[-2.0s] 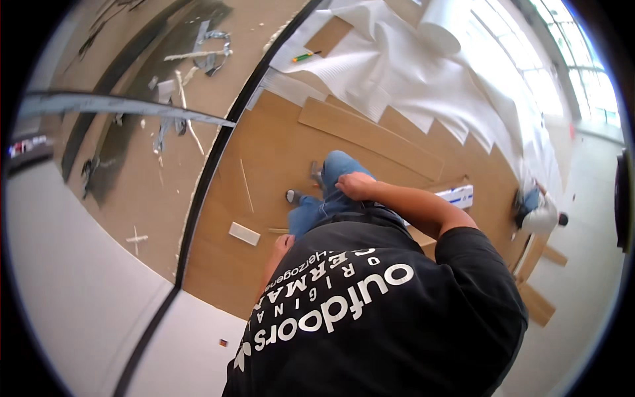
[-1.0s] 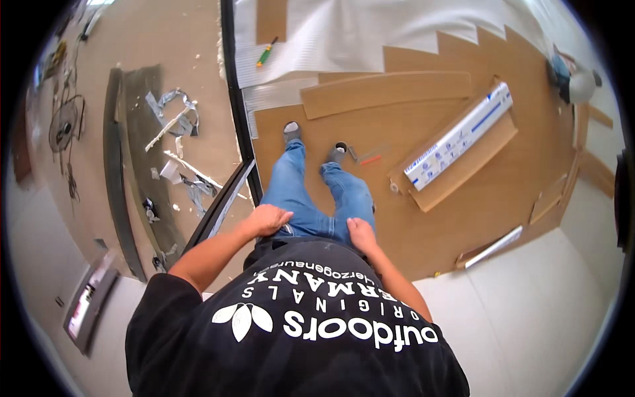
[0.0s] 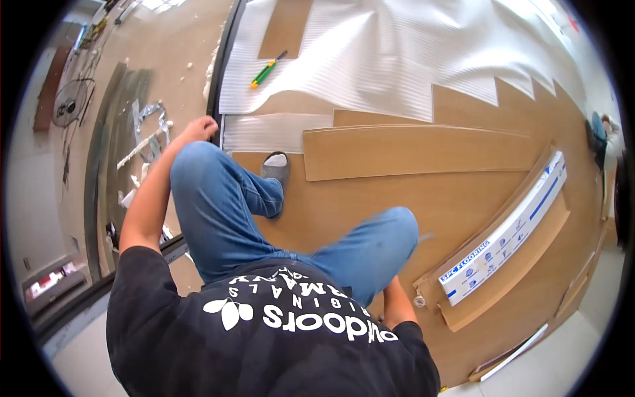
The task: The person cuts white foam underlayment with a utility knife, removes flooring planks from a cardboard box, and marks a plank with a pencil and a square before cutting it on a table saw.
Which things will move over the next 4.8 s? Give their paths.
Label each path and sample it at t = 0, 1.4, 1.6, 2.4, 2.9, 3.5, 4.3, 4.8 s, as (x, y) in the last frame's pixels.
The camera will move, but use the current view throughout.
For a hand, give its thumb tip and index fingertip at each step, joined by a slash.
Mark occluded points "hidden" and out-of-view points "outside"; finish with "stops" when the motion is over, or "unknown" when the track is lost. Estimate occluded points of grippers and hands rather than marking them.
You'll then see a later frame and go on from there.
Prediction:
white foam underlayment sheet: (372, 60) (356, 15) (362, 8) (354, 13) (349, 13) (357, 23) (349, 39) (349, 39)
left hand: (217, 126)/(215, 130) (239, 25)/(243, 24) (251, 20)/(243, 13) (253, 4)/(257, 6) outside outside outside (294, 26)/(288, 12)
right hand: (377, 254)/(382, 245) (307, 53)/(313, 41) (295, 47)/(302, 33) (275, 59)/(280, 43) (280, 53)/(283, 40) (285, 59)/(286, 46) (281, 55)/(281, 43) (278, 53)/(281, 43)

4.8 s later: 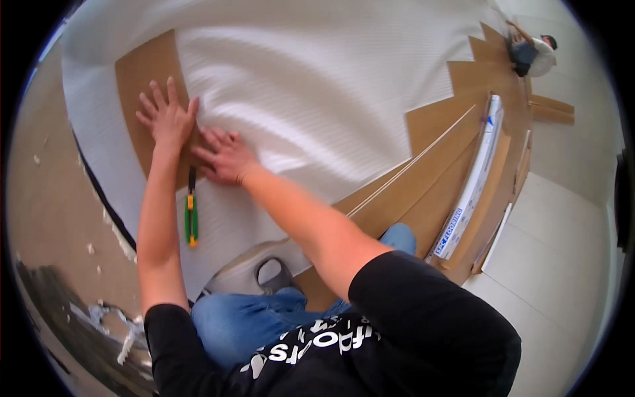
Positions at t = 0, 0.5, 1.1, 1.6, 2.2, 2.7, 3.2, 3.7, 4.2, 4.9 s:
green and yellow utility knife: (192, 210) (192, 210) (175, 216) (270, 249) (427, 257) (394, 270) (393, 280) (396, 279) (455, 239) (482, 157)
left hand: (194, 99)/(171, 78) (186, 99)/(161, 82) (186, 233)/(170, 229) (269, 267)/(257, 256) (242, 298)/(246, 283) (258, 298)/(266, 285) (407, 300)/(402, 300) (419, 260)/(412, 259) (448, 154)/(453, 143) (448, 144)/(452, 132)
right hand: (204, 169)/(196, 147) (283, 200)/(282, 172) (273, 199)/(271, 172) (267, 263)/(255, 251) (437, 252)/(430, 251) (391, 272)/(389, 272) (395, 277)/(390, 277) (393, 278)/(390, 280) (454, 239)/(456, 238) (482, 160)/(486, 158)

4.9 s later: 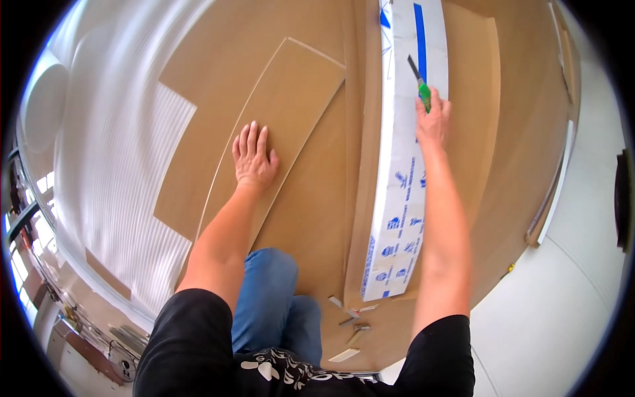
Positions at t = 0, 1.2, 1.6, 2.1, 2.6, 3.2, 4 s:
green and yellow utility knife: (423, 90) (404, 108) outside outside outside outside outside
left hand: (270, 151)/(263, 127) (316, 9)/outside (317, 13)/outside unknown
right hand: (417, 101)/(430, 89) (404, 112)/(417, 106) outside outside outside outside outside

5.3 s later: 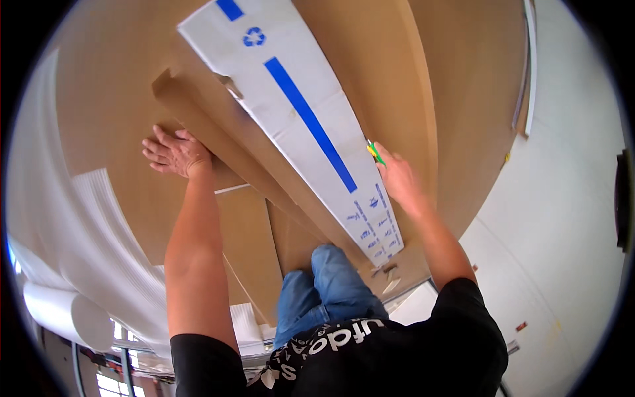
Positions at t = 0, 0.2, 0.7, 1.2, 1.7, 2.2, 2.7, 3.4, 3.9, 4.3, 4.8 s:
green and yellow utility knife: (375, 153) (380, 174) (397, 218) (373, 203) (369, 197) (369, 191) (385, 195) (402, 240) (399, 248) (396, 253) (372, 261)
left hand: (179, 131)/(155, 127) (177, 130)/(152, 126) (174, 127)/(149, 124) (170, 123)/(146, 122) (173, 111)/(147, 110) (232, 301)/(228, 295) (279, 336)/(275, 332) (280, 319)/(277, 314) (268, 321)/(263, 316) stops
right hand: (378, 167)/(377, 149) (390, 193)/(386, 173) (403, 232)/(407, 214) (372, 209)/(380, 201) (365, 206)/(378, 201) (366, 202)/(376, 194) (389, 201)/(387, 195) (405, 246)/(403, 243) (398, 255)/(401, 247) (392, 261)/(396, 251) (373, 264)/(369, 258)

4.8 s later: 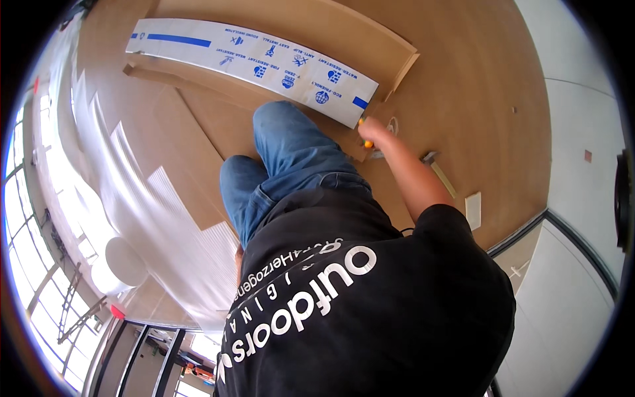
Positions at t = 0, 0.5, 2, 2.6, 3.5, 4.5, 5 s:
green and yellow utility knife: (364, 131) (369, 160) hidden hidden hidden (380, 220) (380, 220)
white and blue cardboard flooring box: (256, 60) (256, 60) (265, 50) (245, 54) (235, 63) (251, 104) (251, 104)
long wood-look flooring plank: hidden hidden hidden hidden (240, 78) (240, 78) (258, 75)
left hand: (248, 247)/(248, 243) (255, 245)/(255, 241) (268, 235)/(268, 234) (280, 235)/(278, 234) (302, 258)/(301, 256) (274, 265)/(274, 261) (309, 270)/(309, 266)
right hand: (362, 132)/(359, 130) (372, 167)/(377, 164) (343, 66)/(360, 66) (336, 95)/(348, 84) (305, 117)/(307, 91) (358, 97)/(362, 103) (361, 89)/(364, 95)

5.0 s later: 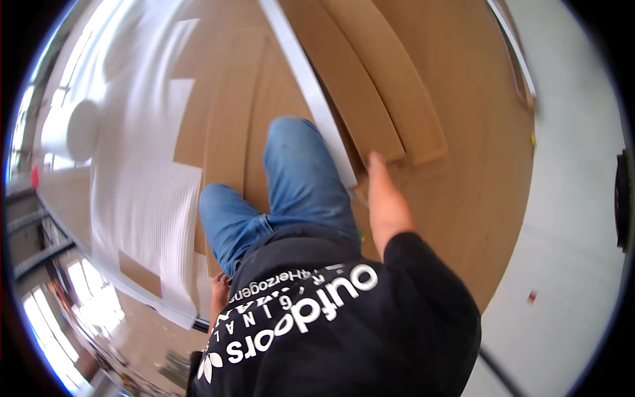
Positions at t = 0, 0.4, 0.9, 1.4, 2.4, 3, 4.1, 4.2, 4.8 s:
long wood-look flooring plank: (349, 79) (353, 98) (371, 94) (354, 112) (151, 230) (142, 127) (224, 101) (222, 108) (232, 128)
left hand: (226, 273)/(228, 270) (196, 267)/(196, 262) (228, 138)/(229, 131) (352, 61)/(351, 52) (150, 263)/(145, 246) (131, 139)/(141, 124) (200, 280)/(203, 275) (193, 264)/(196, 259) (199, 280)/(203, 280)
right hand: (369, 153)/(368, 159) (362, 161)/(359, 163) (385, 151)/(378, 150) (437, 260)/(450, 237) (361, 104)/(374, 80) (288, 135)/(312, 148) (244, 119)/(252, 117) (248, 129)/(252, 125) (344, 220)/(349, 222)

